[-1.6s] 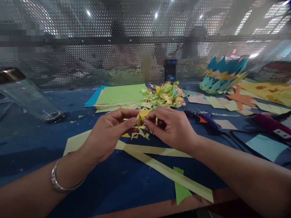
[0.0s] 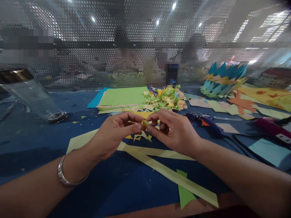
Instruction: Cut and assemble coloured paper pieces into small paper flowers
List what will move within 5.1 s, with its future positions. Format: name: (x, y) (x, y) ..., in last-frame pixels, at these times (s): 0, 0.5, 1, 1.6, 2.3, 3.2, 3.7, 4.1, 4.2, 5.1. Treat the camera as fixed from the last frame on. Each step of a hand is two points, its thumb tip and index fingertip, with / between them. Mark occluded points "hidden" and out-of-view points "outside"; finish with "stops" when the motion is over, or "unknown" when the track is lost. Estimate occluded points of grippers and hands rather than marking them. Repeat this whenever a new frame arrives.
small yellow paper flower: (145, 124) (145, 122) (146, 122) (145, 122) (140, 119) (144, 127) (147, 130) (149, 135) (149, 135) (149, 141)
blue hot glue gun: (208, 124) (208, 124) (208, 124) (208, 124) (208, 124) (207, 121) (227, 114) (207, 126) (204, 127) (191, 142)
left hand: (143, 127)/(144, 122) (143, 125)/(142, 119) (145, 127)/(143, 121) (148, 129)/(145, 117) (139, 118)/(136, 114) (144, 124)/(138, 121) (145, 126)/(145, 123) (146, 130)/(148, 126) (146, 131)/(148, 126) (146, 135)/(149, 129)
right hand: (151, 128)/(149, 123) (152, 128)/(148, 122) (152, 127)/(147, 121) (154, 126)/(147, 122) (153, 130)/(149, 126) (214, 123)/(214, 122) (231, 123)/(229, 129) (199, 136)/(210, 156) (197, 139)/(211, 160) (182, 156)/(180, 154)

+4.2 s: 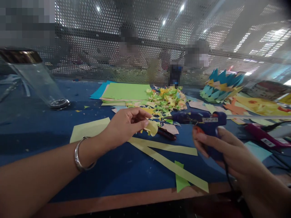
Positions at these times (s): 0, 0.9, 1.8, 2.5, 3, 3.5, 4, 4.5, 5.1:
small yellow paper flower: (152, 127) (152, 132) (152, 132) (150, 124) (150, 121) (151, 123) (146, 127) stops
blue hot glue gun: (205, 122) (192, 134) (201, 130) (203, 120) (204, 123) stops
red-handled thread snips: (165, 133) (165, 133) (165, 133) (165, 133) (165, 133) (165, 133) (165, 133) (156, 126) (163, 125)
long pale yellow paper strip: (169, 164) (169, 164) (169, 164) (169, 164) (169, 164) (169, 164) (169, 164) (169, 164) (158, 181)
left hand: (150, 123)/(152, 119) (150, 127)/(153, 122) (150, 127)/(152, 122) (149, 120)/(148, 118) (149, 119)/(146, 118) (153, 123)/(150, 121) (147, 128)/(144, 131) (141, 132)/(139, 135) (134, 137)/(134, 139)
right hand: (196, 133)/(206, 152) (181, 147)/(179, 147) (188, 141)/(195, 151) (202, 120)/(212, 128) (153, 127)/(159, 129) (157, 125)/(159, 130) (161, 123)/(162, 127) (163, 134)/(165, 134) (169, 130)/(171, 132)

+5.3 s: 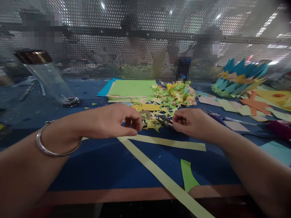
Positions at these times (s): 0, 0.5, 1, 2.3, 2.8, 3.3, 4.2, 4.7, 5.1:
red-handled thread snips: (169, 123) (170, 121) (173, 118) (180, 107) (179, 107) (175, 110) (175, 101) (163, 104) (159, 116)
long pale yellow paper strip: (164, 179) (174, 168) (172, 156) (100, 102) stops
bright green paper scrap: (188, 176) (188, 176) (188, 176) (190, 176) (147, 119) hidden hidden (104, 97) (104, 97)
pale yellow rectangular paper sheet: (98, 124) (98, 124) (98, 124) (98, 124) (98, 124) (98, 124) (113, 119) (129, 129) (131, 125)
left hand: (138, 134)/(138, 134) (141, 152)/(144, 147) (142, 145)/(139, 146) (192, 176)/(191, 163) (148, 120)/(146, 113) (113, 107)/(109, 104) (124, 113)/(125, 111) (142, 116)/(142, 124) (140, 116)/(143, 121)
right hand: (176, 126)/(178, 128) (173, 123)/(177, 124) (175, 119)/(179, 121) (181, 107)/(186, 110) (179, 108)/(184, 111) (175, 111)/(181, 114) (175, 109)/(181, 108) (166, 109)/(163, 115) (159, 121)/(161, 125)

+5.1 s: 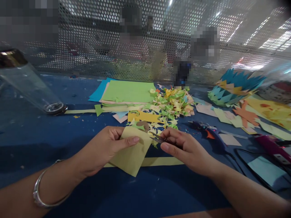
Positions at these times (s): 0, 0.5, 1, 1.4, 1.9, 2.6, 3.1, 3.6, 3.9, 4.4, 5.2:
red-handled thread snips: (162, 140) (162, 142) (162, 142) (162, 142) (161, 142) (161, 143) (160, 145) (160, 146) (160, 147) stops
pale yellow rectangular paper sheet: (131, 151) (133, 153) (135, 155) (136, 155) (135, 159) (135, 166) (136, 169) (136, 171) (137, 172) (137, 175) (138, 176)
left hand: (141, 139)/(143, 141) (143, 141)/(146, 139) (144, 142)/(148, 140) (144, 143)/(148, 140) (147, 144)/(148, 148) (149, 145)/(147, 154) (150, 147)/(147, 156) (150, 149)/(148, 156) (152, 152)/(151, 158) (152, 151)/(149, 162) (153, 152)/(152, 163)
right hand: (162, 145)/(163, 146) (161, 146)/(163, 149) (161, 147)/(165, 150) (162, 147)/(166, 150) (161, 145)/(165, 150) (161, 147)/(166, 152) (160, 149)/(164, 155) (160, 150)/(166, 156) (159, 151)/(164, 156) stops

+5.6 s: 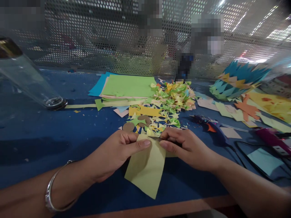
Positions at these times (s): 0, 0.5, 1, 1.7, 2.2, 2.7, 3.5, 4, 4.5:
red-handled thread snips: (161, 139) (160, 140) (160, 141) (160, 142) (159, 143) (159, 145) (160, 148) stops
pale yellow rectangular paper sheet: (146, 165) (144, 165) (143, 168) (145, 175) (145, 180) (145, 184) (144, 187) (145, 193) (144, 192)
left hand: (154, 142)/(155, 155) (153, 142)/(154, 154) (154, 144)/(154, 155) (156, 147)/(157, 157) (156, 150)/(157, 160) (158, 152)/(157, 163) (160, 158)/(155, 167) (160, 161)/(156, 170) (161, 161)/(156, 170)
right hand: (161, 142)/(165, 148) (161, 143)/(165, 148) (160, 144)/(164, 149) (160, 146)/(164, 150) (160, 148)/(164, 152) (160, 150)/(163, 153) (160, 153)/(164, 155) stops

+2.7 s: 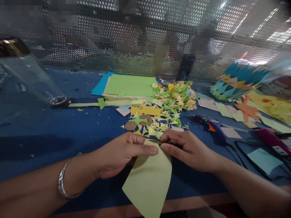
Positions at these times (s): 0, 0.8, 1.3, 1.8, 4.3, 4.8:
red-handled thread snips: (161, 142) (162, 145) (162, 145) (162, 145) (179, 131) (175, 133)
pale yellow rectangular paper sheet: (149, 179) (148, 181) (149, 186) (148, 185) (99, 151) (99, 151)
left hand: (160, 149)/(159, 159) (162, 154)/(157, 163) (162, 157)/(158, 165) (164, 157)/(158, 166) unknown
right hand: (162, 147)/(164, 150) (162, 150)/(166, 153) (161, 150)/(165, 152) (161, 150)/(164, 152) (168, 134)/(175, 132) (167, 135)/(174, 132)

